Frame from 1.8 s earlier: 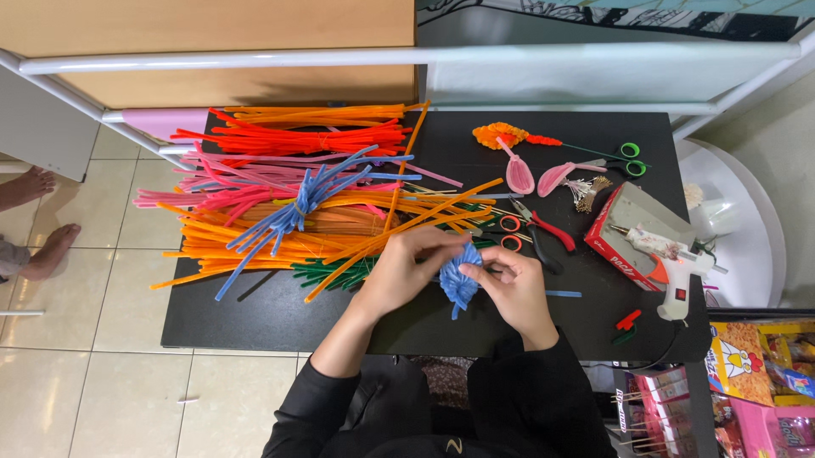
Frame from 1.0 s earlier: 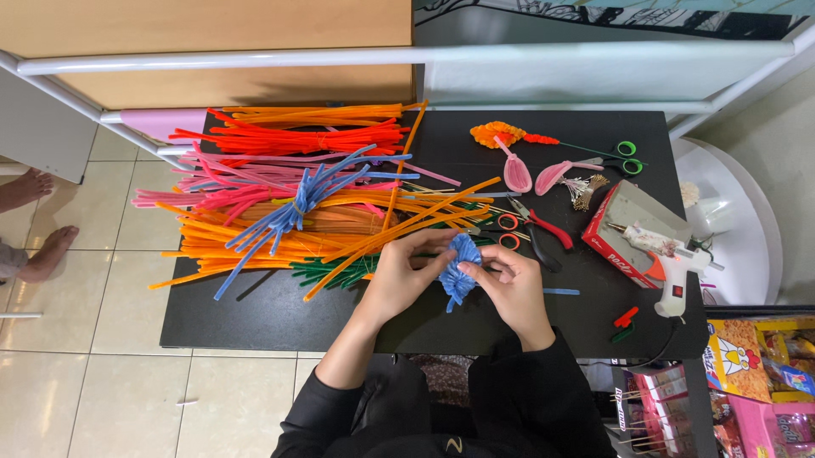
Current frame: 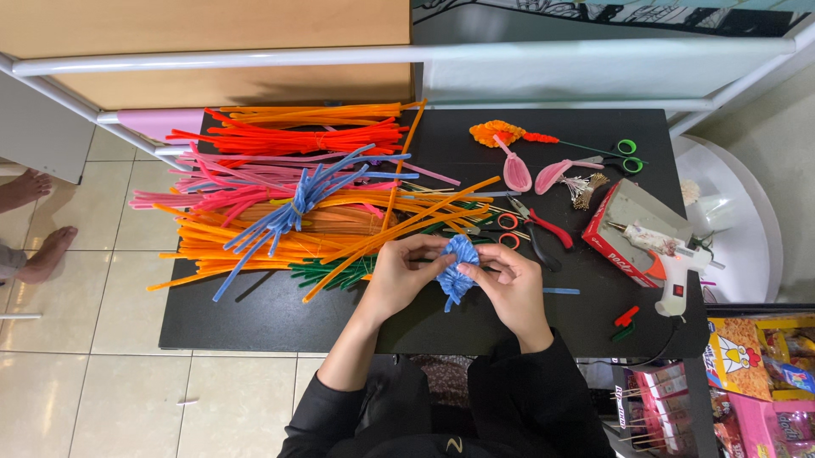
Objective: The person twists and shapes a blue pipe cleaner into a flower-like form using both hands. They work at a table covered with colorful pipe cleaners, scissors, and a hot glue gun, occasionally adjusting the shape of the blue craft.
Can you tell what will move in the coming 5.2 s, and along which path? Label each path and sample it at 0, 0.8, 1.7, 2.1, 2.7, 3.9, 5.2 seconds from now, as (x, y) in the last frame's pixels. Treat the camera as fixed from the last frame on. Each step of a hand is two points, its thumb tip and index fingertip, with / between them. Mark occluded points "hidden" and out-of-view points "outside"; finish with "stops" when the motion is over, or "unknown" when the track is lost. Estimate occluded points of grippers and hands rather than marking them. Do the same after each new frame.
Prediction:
blue woven pipe cleaner petal: (457, 268) (463, 255) (415, 242) (413, 247) (404, 228) (430, 241) (420, 234)
single blue pipe cleaner: (553, 290) (553, 290) (515, 269) (469, 267) (492, 224) (488, 284) (458, 299)
left hand: (455, 261)/(454, 242) (462, 271)/(463, 253) (423, 247)/(413, 243) (423, 250)/(409, 252) (417, 234)/(412, 227) (431, 246)/(430, 237) (426, 235)/(423, 238)
right hand: (457, 267)/(465, 252) (473, 249)/(475, 242) (474, 270)/(480, 254) (451, 266)/(457, 264) (509, 244)/(500, 232) (453, 270)/(455, 262) (445, 281)/(447, 282)

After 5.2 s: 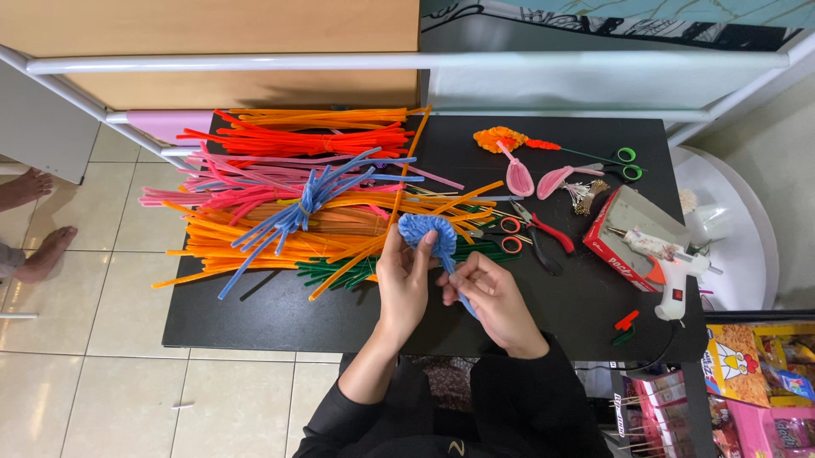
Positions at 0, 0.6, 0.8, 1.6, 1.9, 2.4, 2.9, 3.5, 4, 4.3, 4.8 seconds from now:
blue woven pipe cleaner petal: (428, 233) (434, 229) (431, 239) (423, 243) (420, 244) (427, 254) (432, 253) (434, 262) (428, 255) (427, 254) (450, 230)
single blue pipe cleaner: (463, 298) (477, 289) (473, 287) (486, 281) (468, 285) (488, 296) (528, 298) (490, 280) (478, 298) (476, 303) (481, 283)
left hand: (434, 234)/(431, 237) (459, 246)/(447, 239) (457, 247)/(446, 240) (449, 252)/(438, 240) (445, 246)/(435, 235) (454, 263)/(451, 257) (454, 254)/(448, 237) (458, 256)/(450, 243) (453, 258)/(449, 247) (455, 260)/(453, 247) (473, 261)/(469, 242)
right hand: (451, 281)/(453, 281) (462, 260)/(453, 258) (456, 267)/(453, 257) (460, 267)/(456, 252) (468, 278)/(462, 267) (481, 265)/(473, 260) (465, 259)/(466, 256) (463, 266)/(464, 253) (469, 264)/(462, 251) (462, 277)/(459, 266) (472, 258)/(495, 236)

